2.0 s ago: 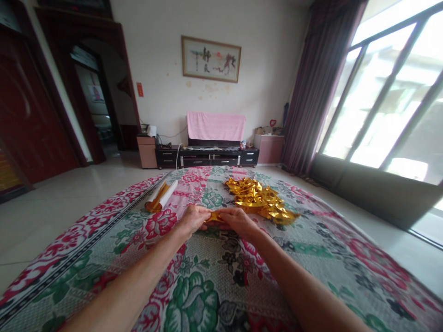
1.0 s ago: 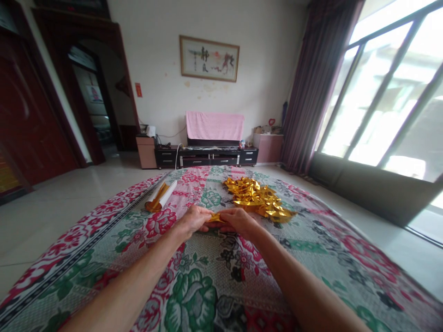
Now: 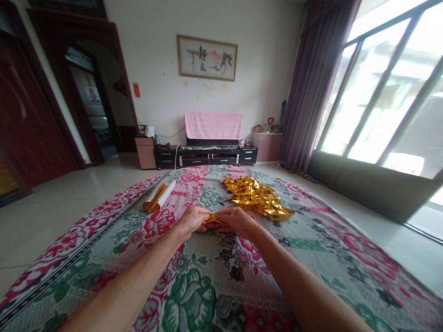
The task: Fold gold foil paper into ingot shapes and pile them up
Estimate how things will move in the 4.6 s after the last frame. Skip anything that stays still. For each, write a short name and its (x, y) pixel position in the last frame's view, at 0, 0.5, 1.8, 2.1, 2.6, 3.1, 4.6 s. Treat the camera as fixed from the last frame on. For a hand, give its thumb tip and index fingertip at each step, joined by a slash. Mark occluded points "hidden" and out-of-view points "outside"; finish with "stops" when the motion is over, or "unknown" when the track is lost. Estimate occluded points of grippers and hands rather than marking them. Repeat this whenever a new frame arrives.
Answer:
folded gold foil ingot: (213, 219) (216, 211) (216, 210) (207, 208) (207, 204) (211, 207) (211, 214)
left hand: (211, 217)/(216, 215) (211, 205)/(216, 204) (217, 211)/(219, 203) (206, 204)/(207, 197) (204, 204)/(199, 191) (205, 205)/(207, 202) (210, 216)/(215, 211)
right hand: (215, 216)/(210, 218) (224, 199)/(216, 204) (218, 207)/(215, 195) (217, 201)/(217, 190) (215, 207)/(214, 200) (220, 206)/(218, 214) (216, 211)/(212, 208)

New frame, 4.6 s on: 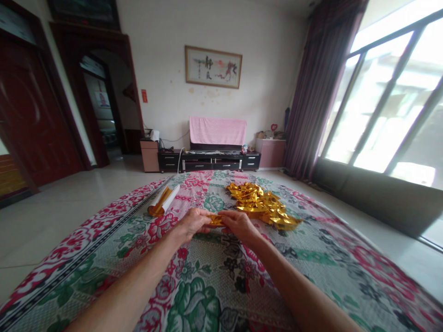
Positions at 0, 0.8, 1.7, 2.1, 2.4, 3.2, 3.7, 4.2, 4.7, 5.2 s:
folded gold foil ingot: (215, 220) (215, 223) (214, 222) (214, 223) (215, 223) (216, 223) (216, 223) (216, 222) (216, 220) (211, 207)
left hand: (214, 222)/(219, 217) (216, 222)/(218, 221) (214, 224)/(219, 221) (216, 224)/(221, 222) (216, 223)/(221, 221) (216, 223)/(219, 221) (217, 222)/(219, 221) (216, 221)/(220, 220) (216, 217)/(215, 209) (219, 211)/(217, 213)
right hand: (221, 217)/(216, 215) (219, 220)/(213, 222) (219, 221)/(213, 223) (218, 221)/(214, 222) (218, 221)/(214, 223) (219, 220)/(213, 223) (218, 221)/(213, 223) (219, 220)/(215, 222) (220, 217)/(215, 217) (220, 211)/(216, 208)

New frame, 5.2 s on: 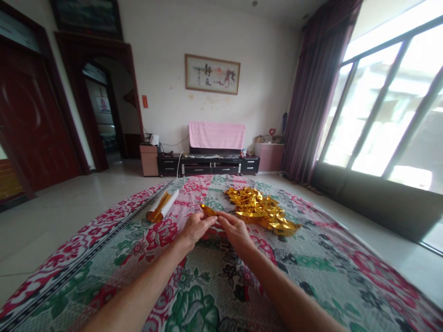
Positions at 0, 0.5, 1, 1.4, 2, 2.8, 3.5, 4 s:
folded gold foil ingot: (210, 212) (215, 214) (219, 220) (218, 222) (216, 224) (216, 226) stops
left hand: (218, 217)/(216, 219) (209, 218)/(209, 221) (211, 221)/(212, 215) (213, 220)/(215, 217) (214, 224)/(216, 224) (215, 225)/(216, 225) (215, 227)/(215, 230) (213, 226)/(216, 229)
right hand: (219, 217)/(215, 214) (222, 214)/(225, 201) (228, 217)/(223, 215) (223, 220)/(220, 214) (221, 223)/(217, 220) (220, 224)/(217, 220) stops

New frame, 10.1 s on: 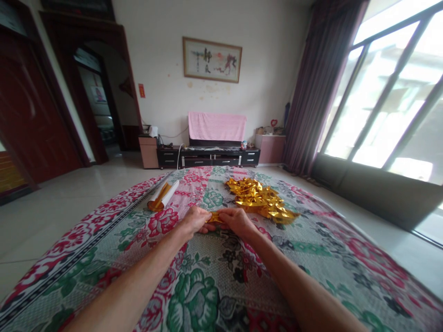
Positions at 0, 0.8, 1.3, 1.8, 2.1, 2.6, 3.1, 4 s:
folded gold foil ingot: (215, 218) (212, 212) (221, 209) (248, 204) stops
left hand: (214, 214)/(215, 218) (205, 197)/(208, 210) (202, 201)/(204, 212) (203, 205)/(205, 212) (204, 205)/(205, 210) (203, 206)/(205, 209) (203, 206)/(205, 209) (200, 207)/(203, 207)
right hand: (218, 216)/(212, 216) (224, 215)/(218, 212) (234, 208)/(229, 208) (260, 208)/(255, 208) (263, 210)/(257, 210) (264, 210)/(259, 210) (265, 211)/(260, 211) (223, 229)/(215, 229)

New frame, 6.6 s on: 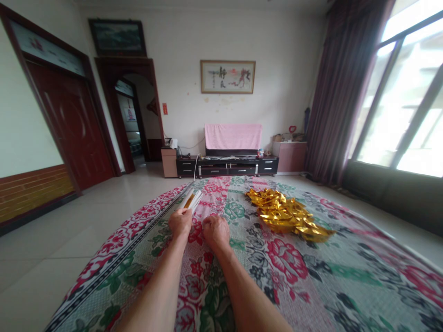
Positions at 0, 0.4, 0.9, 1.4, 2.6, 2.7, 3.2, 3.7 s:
single white-backed gold foil sheet: hidden hidden hidden (203, 202) (226, 207) (229, 212) (227, 218) (226, 220)
left hand: (189, 210)/(190, 211) (195, 207)/(192, 210) (207, 211)/(203, 215) (209, 218)/(209, 216) (189, 209)/(191, 204) (191, 211)/(193, 210) (194, 220)/(195, 219) (189, 217)/(191, 215)
right hand: (210, 223)/(203, 224) (211, 222)/(205, 219) (215, 209)/(210, 208) (213, 213)/(209, 212) (231, 226)/(231, 214) (235, 230)/(234, 218) (242, 229)/(235, 223) (241, 228)/(234, 223)

